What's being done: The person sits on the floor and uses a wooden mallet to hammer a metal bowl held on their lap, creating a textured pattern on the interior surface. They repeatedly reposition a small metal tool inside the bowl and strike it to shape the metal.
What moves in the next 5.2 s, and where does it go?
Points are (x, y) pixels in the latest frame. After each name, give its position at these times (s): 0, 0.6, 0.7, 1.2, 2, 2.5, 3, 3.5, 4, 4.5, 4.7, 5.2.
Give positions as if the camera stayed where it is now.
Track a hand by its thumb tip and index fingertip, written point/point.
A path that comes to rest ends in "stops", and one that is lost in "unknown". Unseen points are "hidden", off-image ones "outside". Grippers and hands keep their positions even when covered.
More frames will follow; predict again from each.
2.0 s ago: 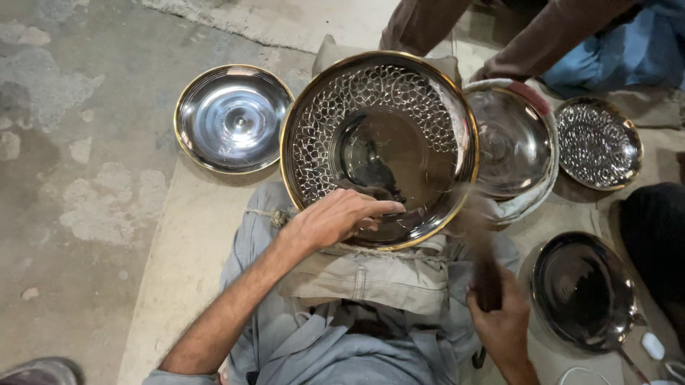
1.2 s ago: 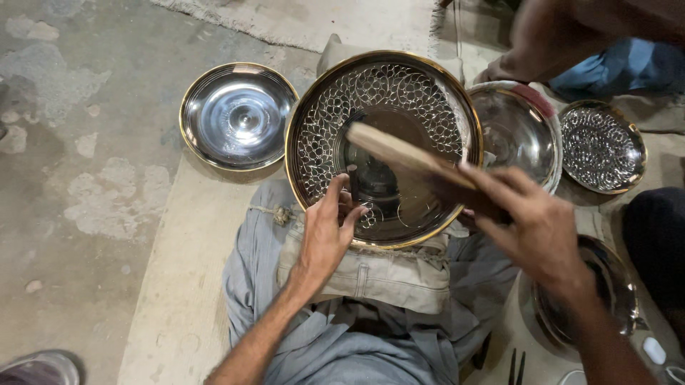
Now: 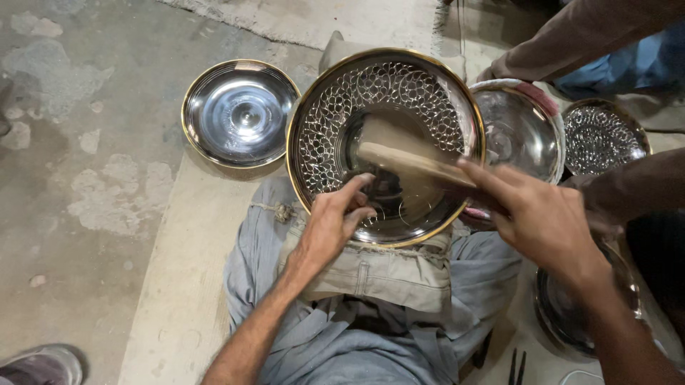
wooden mallet stick: (444, 176) (500, 237) (465, 241) (485, 223) (421, 142) (433, 153) (475, 198) (459, 247) (463, 237) (467, 202) (451, 175) (423, 147)
small metal chisel: (369, 188) (401, 207) (399, 206) (352, 183) (340, 189) (340, 189) (401, 202) (400, 211) (397, 204) (357, 187) (348, 188) (341, 193)
left hand: (372, 209)/(373, 173) (376, 228)/(405, 198) (376, 227)/(406, 203) (359, 206)/(350, 169) (355, 206)/(340, 179) (358, 208)/(340, 185) (382, 224)/(406, 191) (376, 224)/(410, 202) (379, 225)/(405, 197) (366, 209)/(354, 172) (361, 208)/(344, 171) (361, 207)/(338, 181)
right hand: (487, 203)/(471, 147) (486, 271)/(500, 224) (480, 281)/(495, 237) (485, 271)/(503, 227) (461, 169)/(428, 126) (456, 176)/(429, 125) (471, 246)/(495, 208) (473, 289)/(495, 247) (477, 284)/(491, 247) (489, 250)/(496, 206) (476, 217)/(482, 170) (452, 173)/(426, 129)

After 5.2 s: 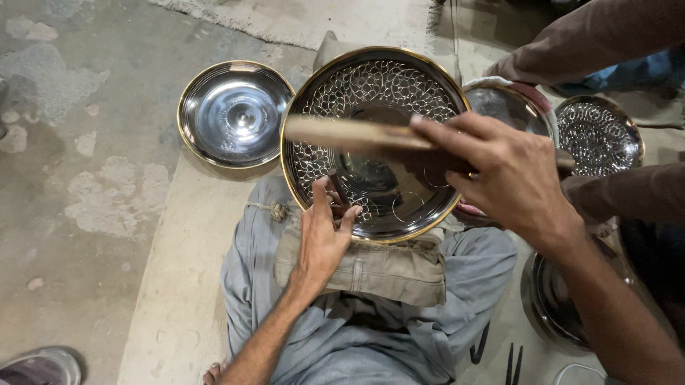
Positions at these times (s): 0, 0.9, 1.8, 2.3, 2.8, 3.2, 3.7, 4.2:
wooden mallet stick: (417, 144) (438, 154) (507, 226) (483, 258) (498, 250) (469, 242) (469, 212) (456, 194)
small metal chisel: (337, 192) (358, 187) (400, 204) (398, 195) (405, 215) (404, 213) (392, 197) (373, 188)
left hand: (357, 206)/(334, 180) (364, 208)/(355, 173) (377, 229)/(402, 195) (382, 222)/(401, 188) (377, 226)/(416, 206) (381, 227)/(410, 205) (377, 222)/(393, 187) (371, 213)/(374, 178)
right hand: (446, 170)/(419, 126) (457, 183)/(444, 132) (480, 265)/(497, 222) (473, 296)/(497, 253) (478, 283)/(503, 248) (475, 282)/(492, 243) (487, 253)/(493, 205) (493, 234)/(478, 183)

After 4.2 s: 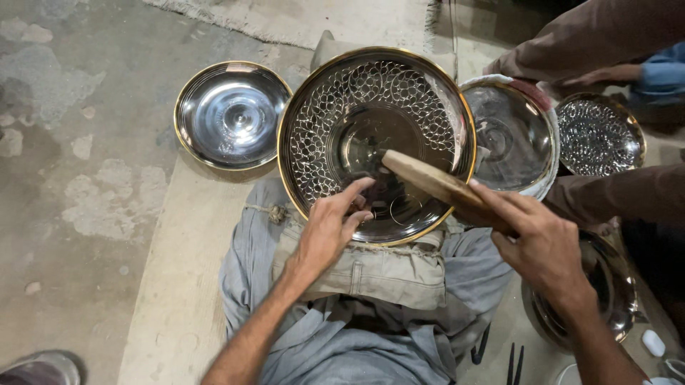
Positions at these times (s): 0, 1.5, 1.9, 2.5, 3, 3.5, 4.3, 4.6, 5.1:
wooden mallet stick: (455, 194) (451, 163) (445, 136) (459, 209) (480, 246) (491, 275) (452, 280) (459, 278) (469, 260)
small metal chisel: (371, 188) (356, 186) (364, 187) (390, 197) (404, 214) (402, 223) (402, 230) (387, 213) (404, 211)
left hand: (370, 214)/(372, 178) (362, 208)/(351, 174) (370, 212)/(363, 176) (377, 223)/(390, 187) (376, 227)/(407, 203) (378, 234)/(406, 213) (373, 237)/(403, 221) (377, 225)/(403, 204) (380, 227)/(411, 202)
right hand: (493, 234)/(477, 183) (460, 183)/(434, 146) (473, 191)/(457, 140) (484, 252)/(484, 202) (477, 281)/(496, 241) (466, 304)/(491, 265) (450, 321)/(473, 282) (458, 319)/(478, 275) (473, 303)/(490, 255)

